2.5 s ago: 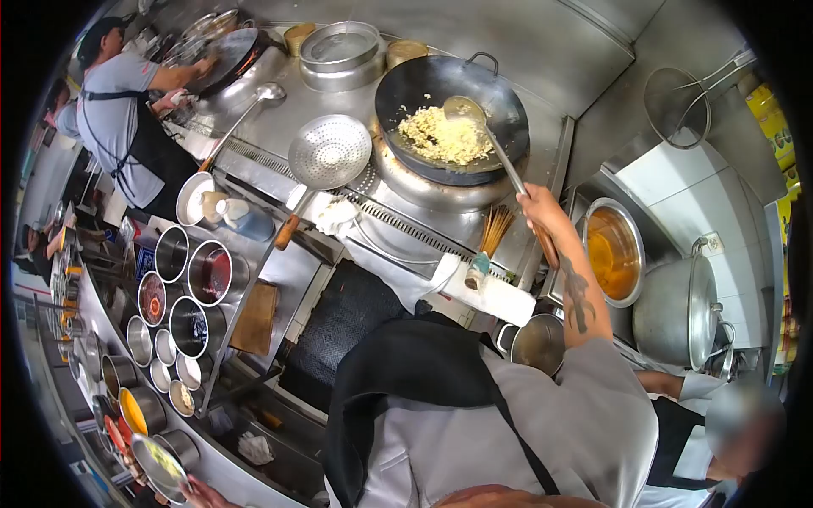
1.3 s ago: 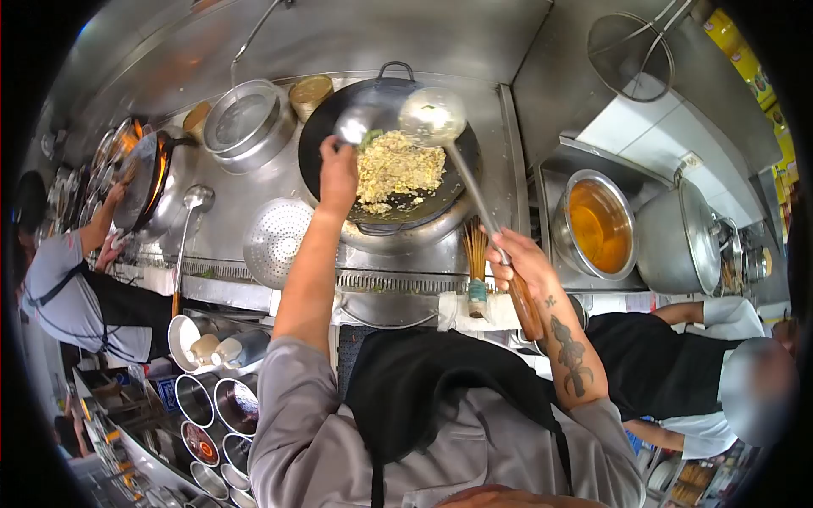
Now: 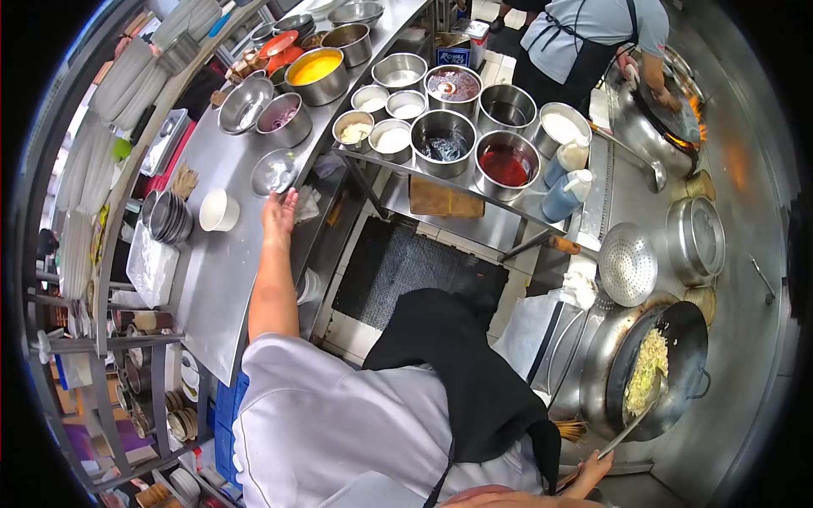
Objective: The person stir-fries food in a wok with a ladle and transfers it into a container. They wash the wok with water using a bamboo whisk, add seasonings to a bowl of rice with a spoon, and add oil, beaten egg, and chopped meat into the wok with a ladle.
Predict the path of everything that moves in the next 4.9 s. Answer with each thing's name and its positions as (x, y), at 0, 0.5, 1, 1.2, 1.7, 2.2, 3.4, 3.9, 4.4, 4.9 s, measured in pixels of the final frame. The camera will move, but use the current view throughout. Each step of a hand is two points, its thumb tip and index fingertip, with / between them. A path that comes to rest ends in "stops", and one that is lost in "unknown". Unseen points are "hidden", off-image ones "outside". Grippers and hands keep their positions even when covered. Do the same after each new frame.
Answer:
long steel ladle with wooden handle: (625, 432) (641, 437) (640, 432) (636, 421) (651, 388) (635, 411) (647, 446) (646, 428) (643, 427) (633, 432)
white folded cloth: (579, 287) (579, 287) (585, 293) (591, 291) (624, 356) (621, 345) (623, 354) (617, 354) (614, 349) (633, 350)
left hand: (274, 190)/(279, 191) (549, 275)/(553, 262) (581, 297)/(602, 287) (599, 296)/(606, 296) (649, 349)/(638, 363) (641, 361)/(639, 365) (634, 364)/(632, 366) (634, 366)/(630, 370) (624, 360)/(622, 362) (650, 358)/(646, 364)
right hand: (595, 452)/(609, 449) (600, 465)/(615, 465) (606, 443)/(610, 449) (609, 433)/(606, 431) (633, 393)/(630, 392) (595, 459)/(608, 454) (621, 463)/(624, 466) (614, 455)/(622, 455) (610, 455)/(620, 452) (597, 473)/(606, 465)

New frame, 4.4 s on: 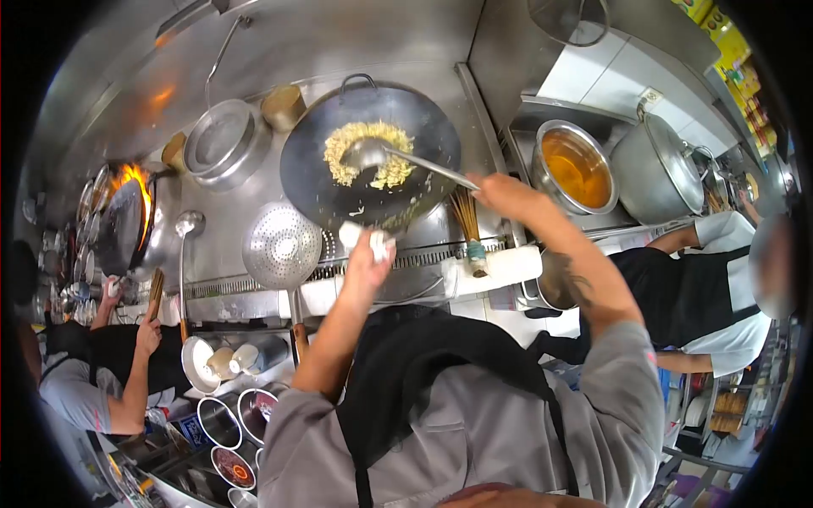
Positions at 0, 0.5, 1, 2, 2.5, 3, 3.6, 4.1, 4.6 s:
black wok: (370, 157) (367, 171) (368, 144) (365, 139) (367, 161) (372, 162) (370, 178) (367, 157) (369, 176)
long steel ladle with wooden handle: (432, 168) (443, 191) (426, 101) (399, 179) (435, 209) (439, 183) (430, 187) (426, 171) (431, 159)
white folded cloth: (366, 239) (357, 232) (355, 211) (359, 210) (365, 240) (364, 229) (374, 283) (358, 228) (371, 278)
portion of fried rice: (368, 152) (362, 173) (364, 149) (369, 146) (373, 160) (368, 145) (365, 148) (365, 173) (366, 146)
left hand: (371, 231)/(375, 233) (356, 217)/(364, 220) (360, 199)/(364, 202) (367, 198)/(369, 199) (373, 228)/(379, 229) (364, 212)/(371, 217) (377, 262)/(386, 270) (360, 216)/(365, 221) (377, 256)/(382, 260)
right hand: (478, 198)/(470, 179) (506, 217)/(492, 203) (464, 154)/(442, 144) (444, 210)/(440, 198) (507, 231)/(493, 204) (494, 200)/(483, 185) (483, 208)/(478, 195) (475, 193)/(472, 183) (485, 196)/(478, 178)

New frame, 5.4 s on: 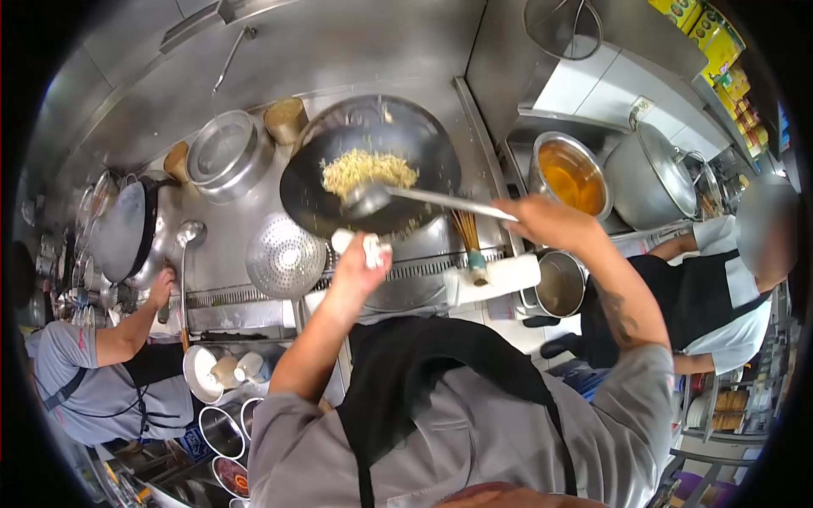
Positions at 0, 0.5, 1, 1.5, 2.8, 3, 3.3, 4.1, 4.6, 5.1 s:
black wok: (370, 174) (375, 173) (374, 187) (368, 162) (352, 173) (357, 171) (358, 148) (361, 163) (387, 183) (356, 153)
long steel ladle with wooden handle: (445, 201) (445, 182) (447, 188) (456, 191) (445, 213) (443, 217) (443, 228) (469, 218) (437, 225) (453, 212)
white folded cloth: (361, 246) (362, 243) (366, 285) (359, 272) (338, 252) (337, 234) (337, 269) (347, 254) (351, 255) (338, 239)
portion of fried rice: (368, 171) (369, 157) (366, 159) (362, 126) (372, 158) (374, 159) (376, 168) (395, 167) (360, 167) (383, 161)
left hand: (363, 232)/(370, 235) (371, 231)/(377, 238) (372, 269)/(377, 274) (374, 270)/(369, 263) (349, 231)/(350, 237) (348, 223)/(346, 226) (352, 266)/(350, 261) (358, 248)/(362, 249) (358, 244)/(360, 249) (348, 233)/(352, 235)
right hand: (515, 226)/(500, 207) (509, 214)/(499, 192) (496, 243)/(493, 214) (461, 223)/(467, 211) (459, 218)/(448, 223) (460, 223)/(452, 227) (456, 242)/(448, 242) (483, 229)/(474, 230) (451, 229)/(435, 230) (466, 218)/(457, 219)

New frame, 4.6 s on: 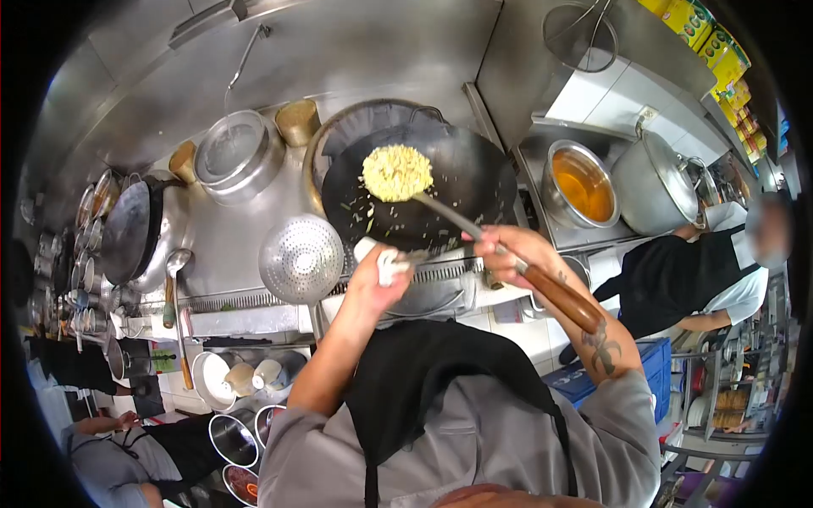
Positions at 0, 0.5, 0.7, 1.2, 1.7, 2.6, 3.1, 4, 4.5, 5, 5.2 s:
black wok: (418, 189) (388, 158) (391, 154) (413, 184) (387, 147) (608, 349) outside outside outside stops
long steel ladle with wooden handle: (473, 231) (488, 220) (477, 212) (488, 226) (494, 237) (592, 434) outside outside outside outside outside
white folded cloth: (381, 260) (369, 244) (366, 269) (385, 252) (366, 253) (515, 385) outside outside outside outside outside
portion of fried rice: (396, 173) (420, 170) (402, 152) (420, 172) (422, 183) (614, 349) outside outside outside stops
left hand: (388, 249)/(390, 254) (379, 238)/(383, 240) (382, 266)/(380, 262) (395, 248)/(397, 253) (381, 252)/(382, 251) (521, 396)/(524, 393) outside outside outside outside outside
right hand: (486, 235)/(470, 237) (501, 225)/(491, 226) (490, 219)/(476, 218) (501, 228)/(487, 232) (511, 248)/(495, 250) (583, 465)/(582, 443) outside outside outside outside outside

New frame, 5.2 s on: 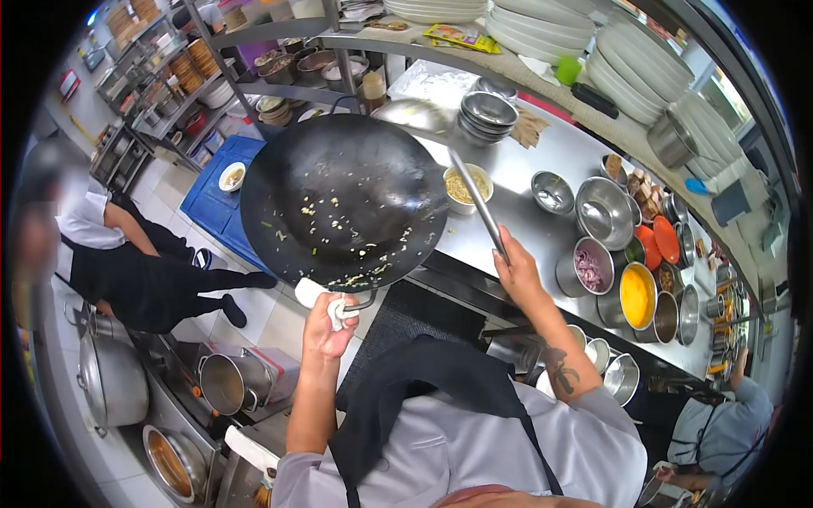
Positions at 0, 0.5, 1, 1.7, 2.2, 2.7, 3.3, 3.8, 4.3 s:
black wok: (344, 203) (343, 174) (333, 164) (339, 158) (339, 161) (353, 189) (317, 251) (310, 274) (307, 251)
long steel ladle with wooden handle: (475, 197) (413, 223) (428, 199) (460, 154) (542, 178) (481, 188) (450, 214) (402, 266) (336, 236)
white folded cloth: (325, 301) (339, 268) (336, 253) (345, 243) (349, 239) (337, 285) (318, 346) (318, 367) (313, 343)
left hand: (335, 294)/(338, 293) (350, 262)/(353, 263) (345, 244)/(348, 244) (353, 232)/(357, 233) (356, 226)/(360, 227) (342, 274)/(344, 274) (323, 334)/(326, 334) (321, 356)/(323, 354) (317, 330)/(320, 332)
right hand: (498, 255)/(502, 228) (471, 258)/(452, 234) (483, 223)/(466, 204) (513, 178)/(491, 155) (594, 212)/(577, 185) (522, 232)/(517, 205) (496, 241)/(485, 221) (452, 273)/(435, 258) (388, 234)/(365, 224)

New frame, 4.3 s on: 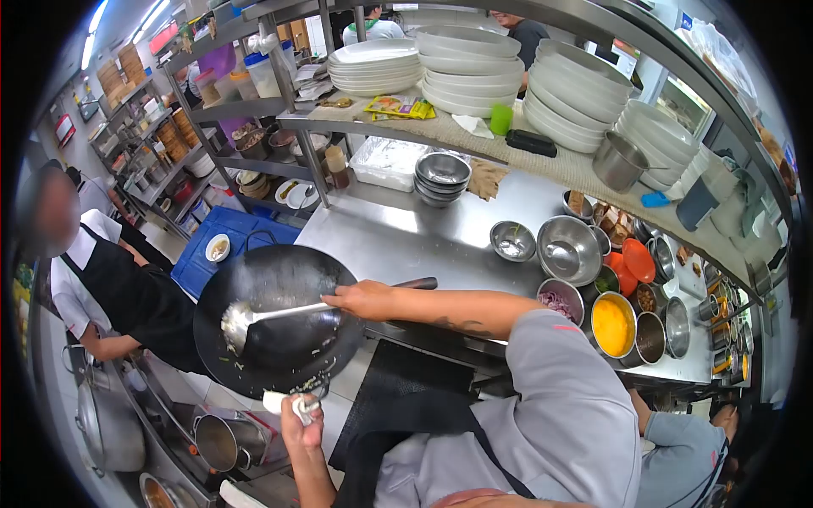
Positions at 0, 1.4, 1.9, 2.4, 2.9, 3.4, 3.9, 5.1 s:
black wok: (280, 323) hidden outside hidden hidden hidden hidden hidden
long steel ladle with wooden handle: (305, 309) hidden (262, 487) outside outside hidden hidden hidden
white folded cloth: (290, 405) hidden outside outside outside outside outside outside

